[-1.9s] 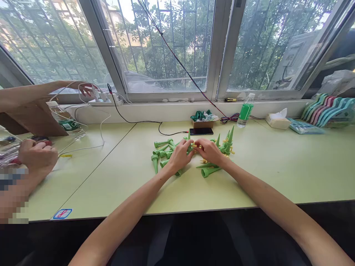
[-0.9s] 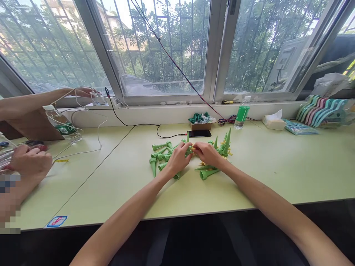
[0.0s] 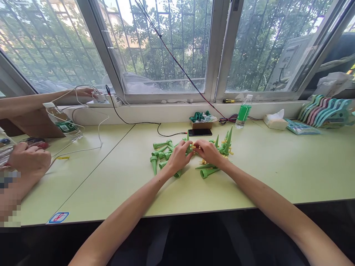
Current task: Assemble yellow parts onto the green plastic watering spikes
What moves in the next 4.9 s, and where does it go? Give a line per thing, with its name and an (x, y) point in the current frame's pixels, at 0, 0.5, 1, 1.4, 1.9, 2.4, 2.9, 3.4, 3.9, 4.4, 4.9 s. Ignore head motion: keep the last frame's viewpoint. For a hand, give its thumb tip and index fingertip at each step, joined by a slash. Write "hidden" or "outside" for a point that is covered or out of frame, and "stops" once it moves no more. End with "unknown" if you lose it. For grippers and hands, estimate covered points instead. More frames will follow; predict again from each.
green plastic watering spike: (188, 143) (188, 142) (189, 142) (189, 144) (188, 145) (195, 146) (199, 144) (198, 147) (201, 144) (202, 144) hidden
left hand: (192, 152)/(194, 144) (192, 152)/(194, 145) (191, 152)/(194, 145) (191, 152)/(195, 145) (192, 151)/(189, 132) (196, 157)/(196, 138) (189, 145)/(190, 145) (189, 154)/(190, 152) (190, 156)/(191, 152) (190, 154)/(192, 149) (191, 152)/(193, 148)
right hand: (194, 148)/(195, 149) (194, 149)/(196, 150) (194, 149)/(197, 150) (194, 149)/(196, 151) (197, 141)/(194, 140) (196, 142)/(195, 132) (197, 142)/(197, 135) (200, 139)/(198, 134) (203, 137)/(200, 134) (209, 140)/(199, 137) (207, 144)/(202, 146)

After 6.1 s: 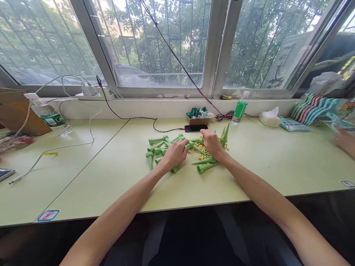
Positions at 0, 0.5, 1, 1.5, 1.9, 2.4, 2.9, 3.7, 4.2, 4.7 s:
green plastic watering spike: (195, 149) (196, 148) (195, 147) (192, 144) (190, 147) (183, 140) stops
left hand: (188, 148)/(189, 145) (188, 146)/(190, 141) (188, 142)/(189, 135) (191, 141)/(190, 135) (194, 144)/(193, 137) (184, 138)/(182, 131) (185, 139)/(183, 132) (187, 141)/(185, 134) (185, 139)/(183, 132) (187, 141)/(186, 133)
right hand: (207, 136)/(199, 134) (207, 136)/(199, 133) (206, 131)/(199, 128) (194, 138)/(190, 136) (194, 139)/(188, 136) (190, 147)/(187, 146) (195, 151)/(187, 155) (190, 151)/(188, 151) (193, 141)/(188, 139) (191, 140)/(188, 138)

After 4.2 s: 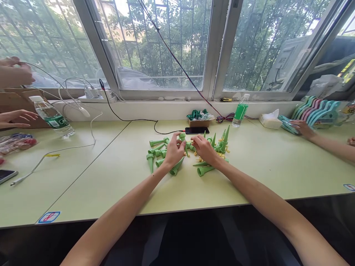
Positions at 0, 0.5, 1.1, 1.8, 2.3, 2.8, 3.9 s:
left hand: (186, 141)/(184, 135) (187, 143)/(186, 135) (188, 144)/(188, 137) stops

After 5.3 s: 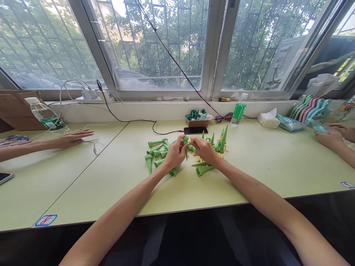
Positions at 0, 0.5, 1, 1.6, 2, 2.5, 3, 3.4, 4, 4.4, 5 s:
left hand: (187, 145)/(188, 138) (187, 146)/(190, 138) (188, 143)/(187, 135) (190, 142)/(187, 137) (190, 144)/(188, 137) (188, 147)/(191, 138) (191, 152)/(189, 138) (189, 150)/(189, 140) stops
right hand: (191, 143)/(188, 140) (192, 142)/(191, 145) (190, 143)/(188, 139) (190, 144)/(188, 142) (191, 143)/(190, 144) (191, 143)/(193, 149) stops

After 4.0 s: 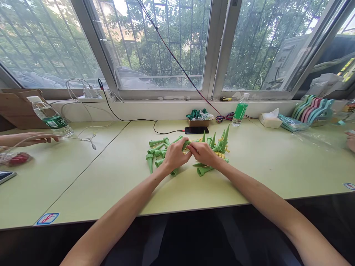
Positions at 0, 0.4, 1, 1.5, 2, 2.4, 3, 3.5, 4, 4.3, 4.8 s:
left hand: (189, 150)/(190, 142) (189, 149)/(189, 143) (190, 149)/(189, 144) (191, 149)/(188, 146) (191, 148)/(190, 145) (191, 147)/(190, 145) (190, 146)/(187, 135) (187, 148)/(190, 138) stops

